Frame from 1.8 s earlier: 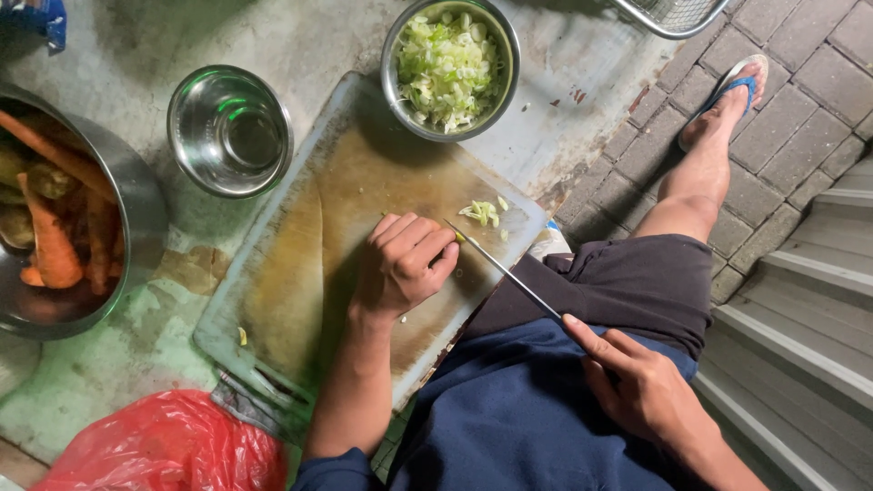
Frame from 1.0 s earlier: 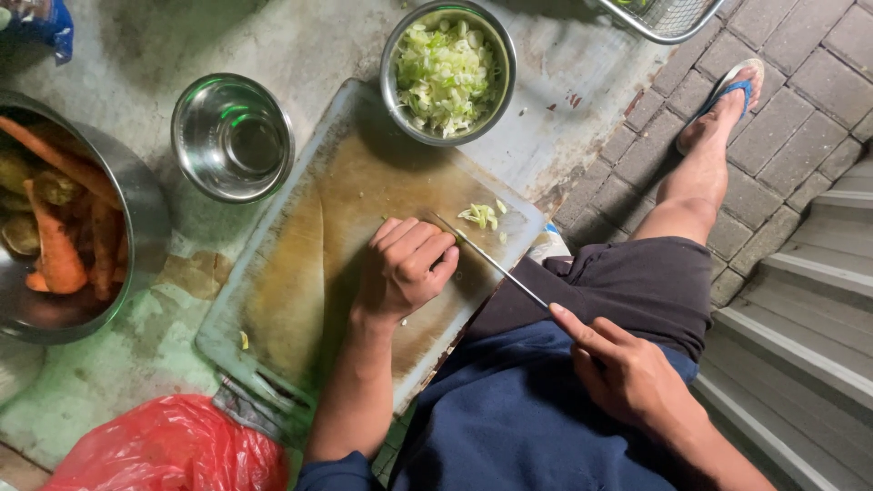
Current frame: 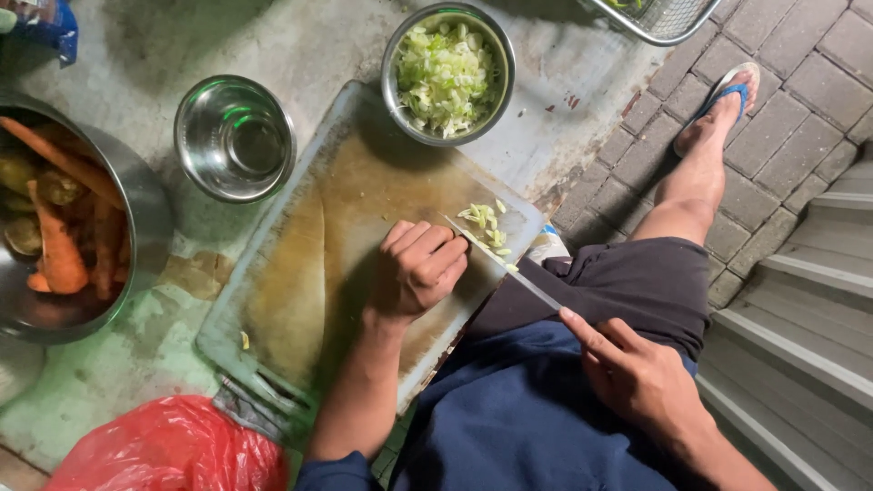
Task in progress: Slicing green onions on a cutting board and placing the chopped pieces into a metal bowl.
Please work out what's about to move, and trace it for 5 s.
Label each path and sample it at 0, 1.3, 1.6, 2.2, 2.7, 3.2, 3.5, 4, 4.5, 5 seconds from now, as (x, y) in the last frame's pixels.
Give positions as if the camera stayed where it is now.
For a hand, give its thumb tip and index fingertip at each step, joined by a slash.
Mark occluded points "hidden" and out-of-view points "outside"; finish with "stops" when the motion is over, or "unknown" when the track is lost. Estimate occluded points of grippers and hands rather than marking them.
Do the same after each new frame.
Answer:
kitchen knife: (527, 282) (516, 275) (523, 289) (504, 267) (522, 290) (505, 278) (508, 271) (532, 304) (506, 271) (518, 298)
right hand: (592, 350)/(568, 313) (580, 343)/(557, 306) (588, 360)/(564, 319) (575, 327)/(543, 290) (589, 358)/(562, 316) (569, 346)/(547, 303) (574, 337)/(548, 297) (595, 380)/(572, 332) (569, 342)/(547, 297) (581, 369)/(558, 325)

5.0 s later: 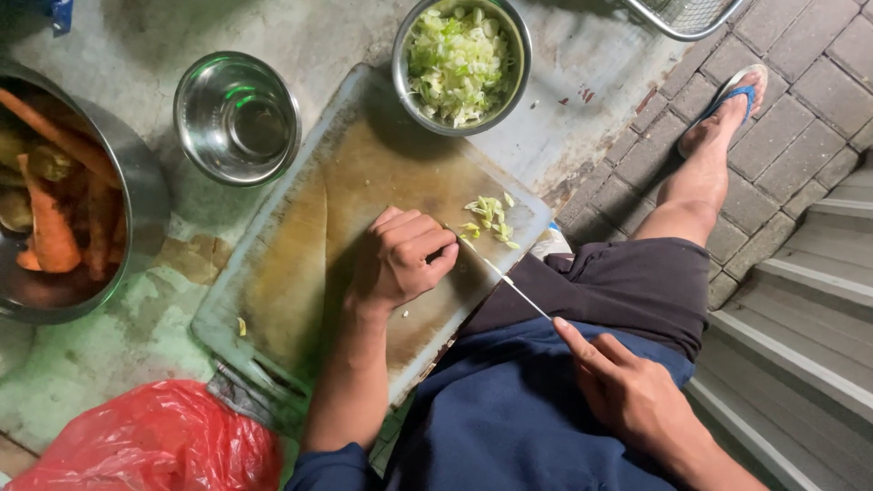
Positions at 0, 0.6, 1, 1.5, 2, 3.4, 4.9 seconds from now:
kitchen knife: (521, 293) (543, 263) (571, 245) (605, 147) (642, 243) (453, 232) (775, 225)
pile of sliced green onion: (490, 217) (490, 217) (482, 231) (484, 240) (484, 240) hidden hidden
left hand: (445, 234)/(437, 255) (465, 224)/(449, 249) (528, 277)/(530, 225) (530, 165)/(552, 68) (420, 142)/(411, 100) (428, 196)/(356, 172) (388, 89)/(377, 62)
right hand: (581, 367)/(561, 322) (605, 338)/(587, 302) (623, 299)/(611, 276) (656, 218)/(646, 185) (699, 316)/(682, 271) (515, 323)/(497, 272) (748, 304)/(732, 285)

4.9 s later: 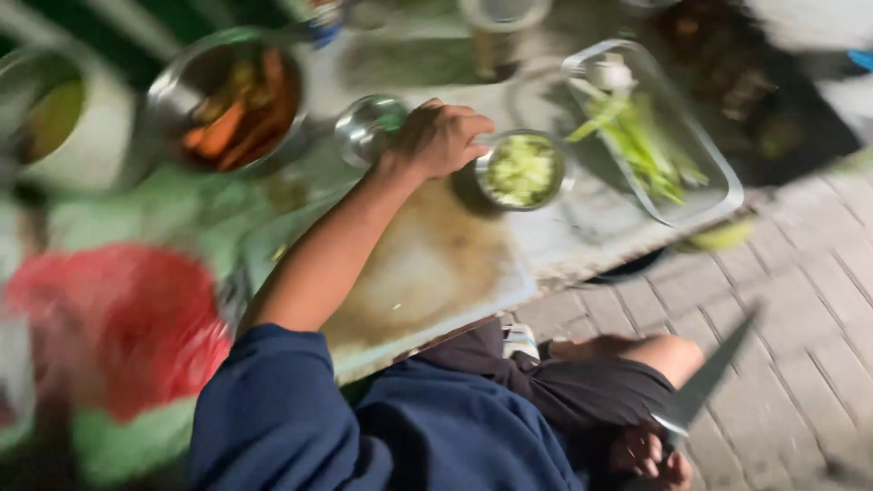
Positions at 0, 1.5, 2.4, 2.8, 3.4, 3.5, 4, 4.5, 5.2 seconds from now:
kitchen knife: (697, 387) (671, 379) (642, 360) (645, 362) (655, 386) (650, 381) (653, 385) (556, 344) (498, 331)
long green onion stalk: (597, 119) (597, 119) (597, 119) (597, 119) (641, 94) (636, 96) (606, 109) (422, 291) (398, 307)
left hand: (482, 153)/(484, 136) (381, 320)/(381, 328) (393, 354)/(393, 362) (502, 212)/(500, 210) (638, 114)/(612, 113) (636, 119)/(621, 103) (579, 126)/(558, 129) (400, 295)/(403, 298) (463, 276)/(461, 284)
right hand: (660, 448)/(653, 426) (677, 440)/(658, 438) (656, 415)/(633, 423) (659, 419)/(637, 428) (668, 446)/(644, 459) (665, 438)/(642, 455) (673, 445)/(648, 449) (569, 411)/(573, 372) (524, 412)/(518, 356)

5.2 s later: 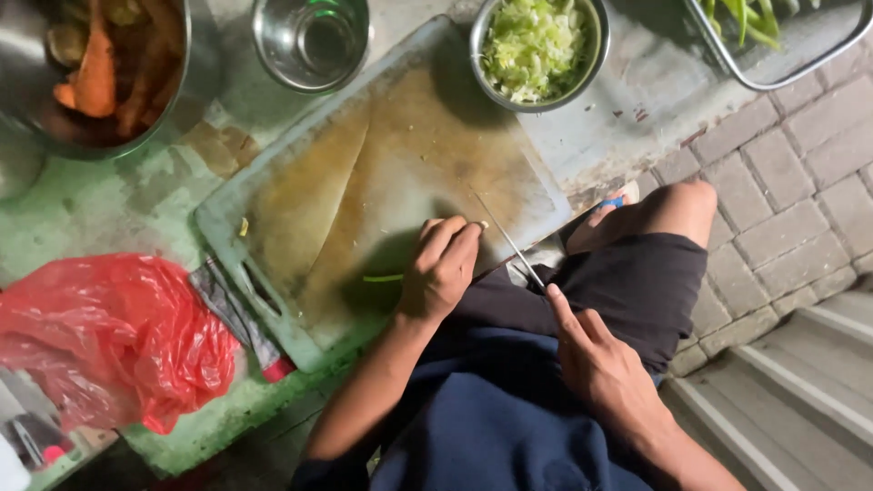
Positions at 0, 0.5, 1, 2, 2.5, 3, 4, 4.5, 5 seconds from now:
kitchen knife: (525, 263) (528, 287) (488, 231) (494, 241) (498, 251) (506, 259) (518, 270) (471, 216) (515, 273)
left hand: (475, 224)/(474, 234) (472, 217)/(475, 223) (467, 226)/(477, 226) (467, 225)/(473, 228) (463, 228)/(469, 242) (464, 231)/(472, 232) (465, 226)/(471, 231) (459, 234)/(460, 254) (457, 232)/(467, 241)
right hand: (568, 347)/(553, 291) (568, 370)/(553, 310) (540, 306)/(517, 253) (550, 324)/(524, 269) (557, 334)/(525, 276) (564, 341)/(534, 283) (577, 359)/(549, 297) (531, 289)/(500, 233) (578, 357)/(543, 296)

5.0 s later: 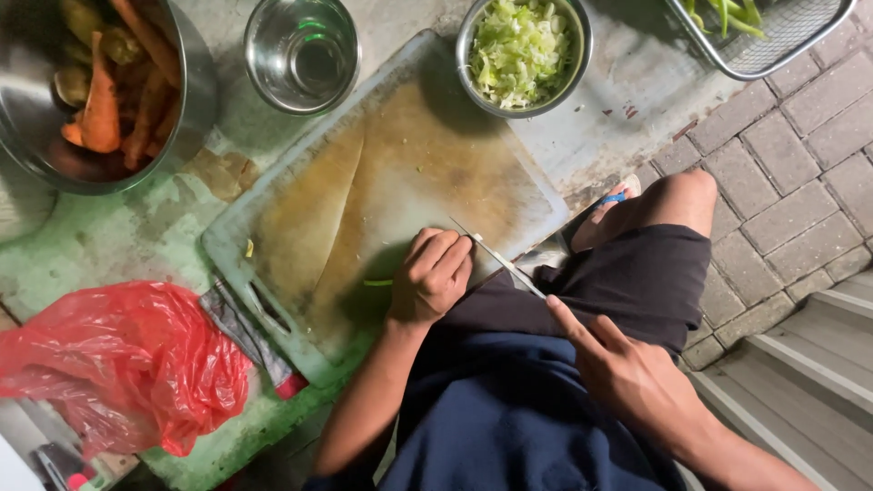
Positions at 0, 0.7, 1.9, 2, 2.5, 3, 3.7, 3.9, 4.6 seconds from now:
kitchen knife: (520, 276) (456, 220) (737, 242) (681, 237) (529, 261) (528, 273) (487, 228) (504, 256) (481, 232)
long green onion stalk: (393, 282) (388, 284) (370, 283) (370, 283) (388, 297) (403, 272) stops
left hand: (460, 239)/(470, 248) (462, 244)/(465, 254) (412, 126)/(406, 136) (399, 184)/(389, 199) (468, 245)/(471, 263) (458, 245)/(479, 246) (469, 246)/(481, 249) stops
right hand: (589, 355)/(549, 297) (527, 285)/(486, 237) (760, 323)/(766, 278) (711, 326)/(713, 271) (580, 324)/(557, 282) (588, 347)/(559, 301) (550, 290)/(516, 251) (570, 325)/(537, 284) (544, 297)/(510, 255)

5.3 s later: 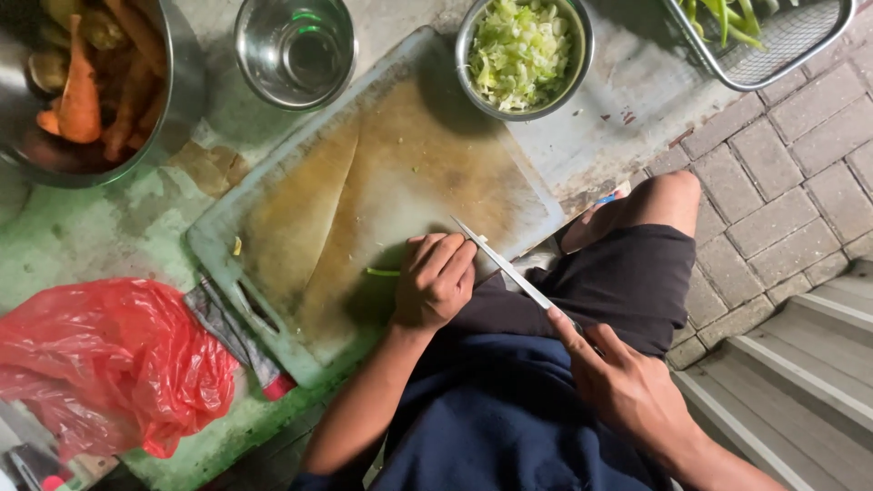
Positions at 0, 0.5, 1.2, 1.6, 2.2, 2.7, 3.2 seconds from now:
kitchen knife: (522, 282) (465, 223) (507, 267) (470, 231) (513, 275) (476, 231) (502, 271)
right hand: (583, 365)/(554, 312) (524, 292)/(497, 244) (567, 340)/(535, 292) (530, 294)/(497, 249) (568, 346)/(543, 298) (538, 298)/(506, 253) (560, 344)/(536, 296)

